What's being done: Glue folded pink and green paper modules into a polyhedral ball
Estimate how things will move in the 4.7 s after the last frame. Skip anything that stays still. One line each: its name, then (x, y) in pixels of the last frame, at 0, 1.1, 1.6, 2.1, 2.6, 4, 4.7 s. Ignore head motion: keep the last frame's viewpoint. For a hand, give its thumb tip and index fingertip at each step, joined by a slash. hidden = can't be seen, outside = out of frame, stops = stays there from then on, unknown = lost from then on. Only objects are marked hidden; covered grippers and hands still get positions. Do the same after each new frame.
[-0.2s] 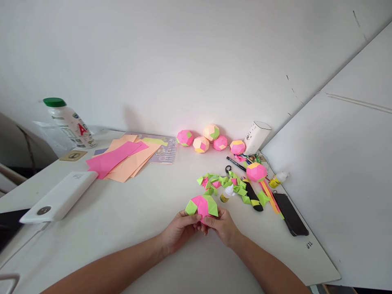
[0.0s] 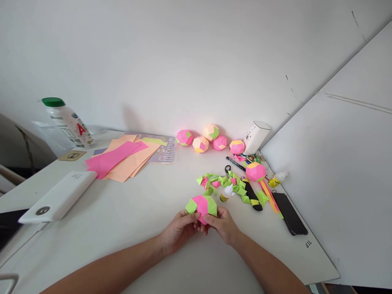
left hand: (202, 213)/(200, 224) (203, 220)/(202, 223) (204, 219)/(204, 216) (202, 214)/(199, 218) (200, 211)/(201, 212) (201, 207)/(206, 213) (202, 208)/(206, 213)
right hand: (203, 217)/(199, 220) (205, 217)/(202, 212) (209, 211)/(203, 207) (207, 211)/(202, 210) (206, 211)/(202, 212) (202, 218)/(204, 219) (202, 217)/(204, 219)

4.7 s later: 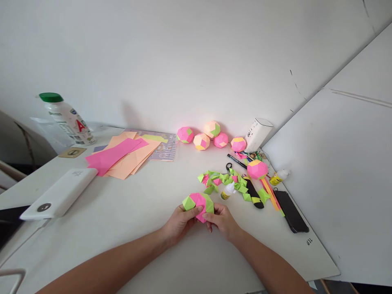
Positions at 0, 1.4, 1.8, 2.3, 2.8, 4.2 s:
partly assembled pink and green paper ball: (198, 206) (188, 189) (189, 193) (189, 190) (189, 190) (191, 196)
folded green paper module: (209, 189) (209, 189) (206, 191) (200, 198) (195, 209) hidden
left hand: (204, 206)/(208, 211) (191, 189)/(190, 192) (190, 189)/(194, 188) (191, 188)/(194, 187) (190, 188)/(189, 195) (199, 201)/(197, 210)
right hand: (204, 215)/(205, 217) (208, 211)/(205, 203) (210, 195)/(207, 182) (213, 200)/(209, 201) (207, 212)/(207, 207) (207, 209)/(195, 203)

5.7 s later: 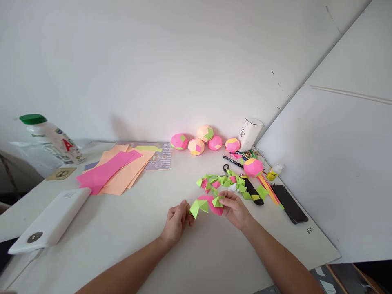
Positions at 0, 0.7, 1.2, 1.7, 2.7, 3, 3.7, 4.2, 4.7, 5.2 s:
partly assembled pink and green paper ball: (206, 206) (206, 218) (200, 209) (199, 215) (203, 220) (202, 222) (204, 226) stops
folded green paper module: (217, 202) (213, 210) (216, 204) (213, 208) (208, 206) stops
left hand: (186, 200)/(181, 223) (204, 226)/(207, 202) (197, 213)/(203, 202) (193, 215)/(198, 213) (203, 224)/(206, 219) (204, 225)/(206, 220) (208, 228)/(210, 226) (205, 214)/(200, 222) (203, 214)/(203, 218) (203, 214)/(202, 217)
right hand: (220, 200)/(220, 196) (216, 208)/(216, 202) (219, 201)/(219, 198) (213, 203)/(212, 202) (209, 219)/(207, 219) (208, 222)/(206, 219) (207, 219)/(206, 217) (209, 215)/(208, 214) (207, 213)/(209, 215) (224, 196)/(229, 193)

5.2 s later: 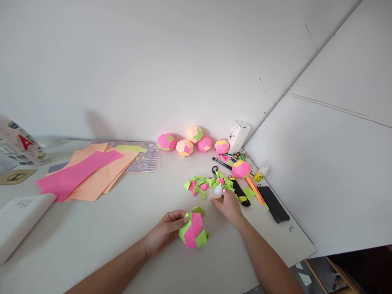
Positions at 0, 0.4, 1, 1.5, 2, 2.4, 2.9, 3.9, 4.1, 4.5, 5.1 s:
partly assembled pink and green paper ball: (193, 229) (192, 229) (190, 232) (190, 233) (190, 234) (189, 237) stops
small glue bottle with yellow label: (218, 193) (210, 195) (209, 207) (209, 207) (210, 208) (209, 208) (209, 208) (208, 210) stops
right hand: (212, 198)/(217, 195) (212, 202)/(212, 189) (211, 202)/(215, 198) (212, 199)/(215, 198) (212, 201)/(217, 198) (212, 202)/(217, 199) (212, 202)/(218, 200) (210, 204)/(217, 202) stops

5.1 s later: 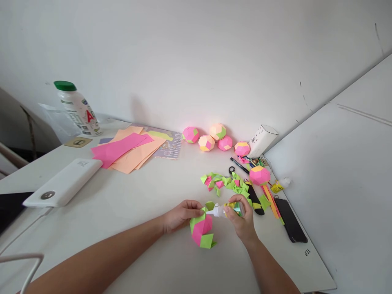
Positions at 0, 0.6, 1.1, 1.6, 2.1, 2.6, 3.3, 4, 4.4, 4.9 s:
right hand: (226, 206)/(230, 204) (225, 206)/(229, 205) (225, 208)/(229, 202) (227, 210)/(228, 198) (225, 207)/(231, 197) (228, 200)/(233, 199) (229, 196)/(234, 199) stops

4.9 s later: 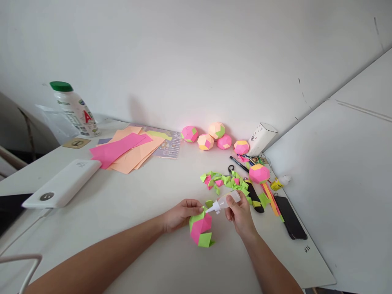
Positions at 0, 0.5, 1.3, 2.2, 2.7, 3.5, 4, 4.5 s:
small glue bottle with yellow label: (226, 202) (225, 203) (226, 201) (231, 199) (234, 200) stops
left hand: (205, 210)/(203, 214) (205, 210)/(203, 213) (205, 210)/(203, 214) (201, 215)/(202, 214) (201, 218)/(203, 219) (203, 216)/(204, 217) stops
right hand: (228, 194)/(231, 197) (226, 196)/(229, 198) (227, 197)/(232, 197) (230, 200)/(232, 195) (233, 196)/(234, 195) (210, 213)/(207, 212) stops

